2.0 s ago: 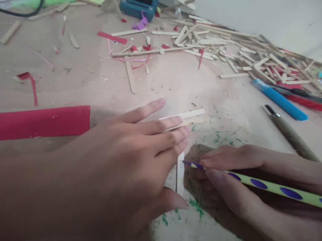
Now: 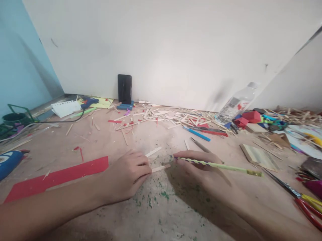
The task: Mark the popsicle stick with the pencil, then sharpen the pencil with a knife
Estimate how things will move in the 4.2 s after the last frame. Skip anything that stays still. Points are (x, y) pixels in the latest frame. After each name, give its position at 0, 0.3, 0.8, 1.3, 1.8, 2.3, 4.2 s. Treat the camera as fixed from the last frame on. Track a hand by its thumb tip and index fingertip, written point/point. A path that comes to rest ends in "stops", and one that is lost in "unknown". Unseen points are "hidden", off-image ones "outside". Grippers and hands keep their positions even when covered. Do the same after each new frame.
yellow pencil with purple spots: (217, 165) (199, 168) (188, 157) (185, 159) (170, 157) (167, 158) (153, 170)
wooden popsicle stick: (157, 169) (151, 173) (152, 170) (152, 169) (152, 167) (153, 167) (155, 168)
left hand: (153, 181)/(150, 174) (148, 170)/(149, 175) (144, 166)/(147, 178) (143, 166)/(147, 174) (141, 168)/(145, 179) (141, 169)/(145, 179) (166, 159)/(163, 169)
right hand: (177, 159)/(177, 155) (158, 166)/(161, 169) (161, 158)/(163, 166) (157, 161)/(160, 165) (152, 163)/(153, 165) (152, 160)/(155, 165) (202, 131)/(203, 127)

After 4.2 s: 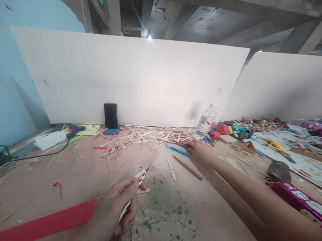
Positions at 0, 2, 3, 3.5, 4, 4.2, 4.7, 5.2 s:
yellow pencil with purple spots: (132, 194) (125, 216) (129, 222) (129, 219) (130, 217) (130, 216) (131, 221) (134, 221)
red utility knife: (188, 145) (163, 199) (163, 200) (163, 198) (172, 176) (169, 188) (165, 199) (168, 188)
left hand: (142, 181)/(143, 191) (139, 189)/(139, 203) (136, 192)/(141, 199) unknown
right hand: (183, 146)/(183, 142) (149, 199)/(152, 209) (150, 201)/(156, 211) (150, 198)/(155, 210) (157, 173)/(163, 187) (155, 185)/(160, 197) (151, 197)/(155, 208) (154, 183)/(162, 198)

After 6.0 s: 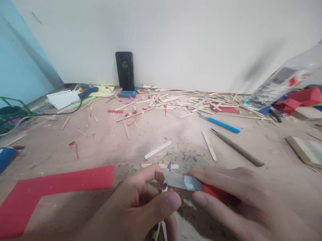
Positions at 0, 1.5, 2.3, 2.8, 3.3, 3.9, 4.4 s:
yellow pencil with purple spots: (160, 214) hidden (156, 208) (156, 214) (157, 208) (157, 204) (158, 207)
red utility knife: (207, 189) (209, 188) (208, 183) (207, 188) (204, 184) (221, 170) (209, 189)
right hand: (191, 191)/(196, 204) (192, 187)/(188, 192) (193, 181)/(205, 199) (191, 186)/(191, 194) (189, 184)/(203, 202) (206, 166)/(207, 179) (191, 186)/(191, 192)

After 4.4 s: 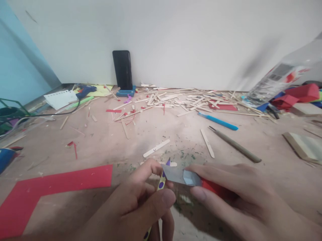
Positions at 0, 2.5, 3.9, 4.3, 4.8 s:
yellow pencil with purple spots: (156, 204) (158, 196) (157, 196) (151, 206) (152, 207)
red utility knife: (206, 185) (216, 157) (211, 175) (205, 185) (203, 183)
left hand: (181, 183)/(176, 191) (176, 184)/(176, 193) (179, 180)/(171, 193) (177, 179)/(171, 200) (176, 181)/(170, 189)
right hand: (188, 183)/(189, 188) (200, 153)/(208, 170) (197, 174)/(200, 189) (189, 183)/(193, 195) (187, 182)/(192, 193)

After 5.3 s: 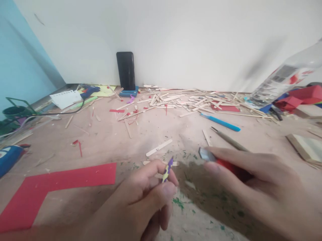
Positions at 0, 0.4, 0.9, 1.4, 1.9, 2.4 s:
yellow pencil with purple spots: (160, 193) (161, 188) (157, 204) (160, 195) (161, 202) (163, 202)
red utility knife: (220, 163) (207, 182) (205, 180) (209, 181) (205, 185) (223, 157)
left hand: (177, 175)/(175, 180) (185, 177)/(172, 198) (180, 179)/(176, 195) (180, 184)/(172, 195) (188, 192)/(173, 203) (197, 193)/(175, 205)
right hand: (205, 157)/(209, 173) (193, 182)/(194, 192) (191, 179)/(195, 190) (194, 179)/(201, 194) (187, 182)/(188, 192) (206, 154)/(210, 168)

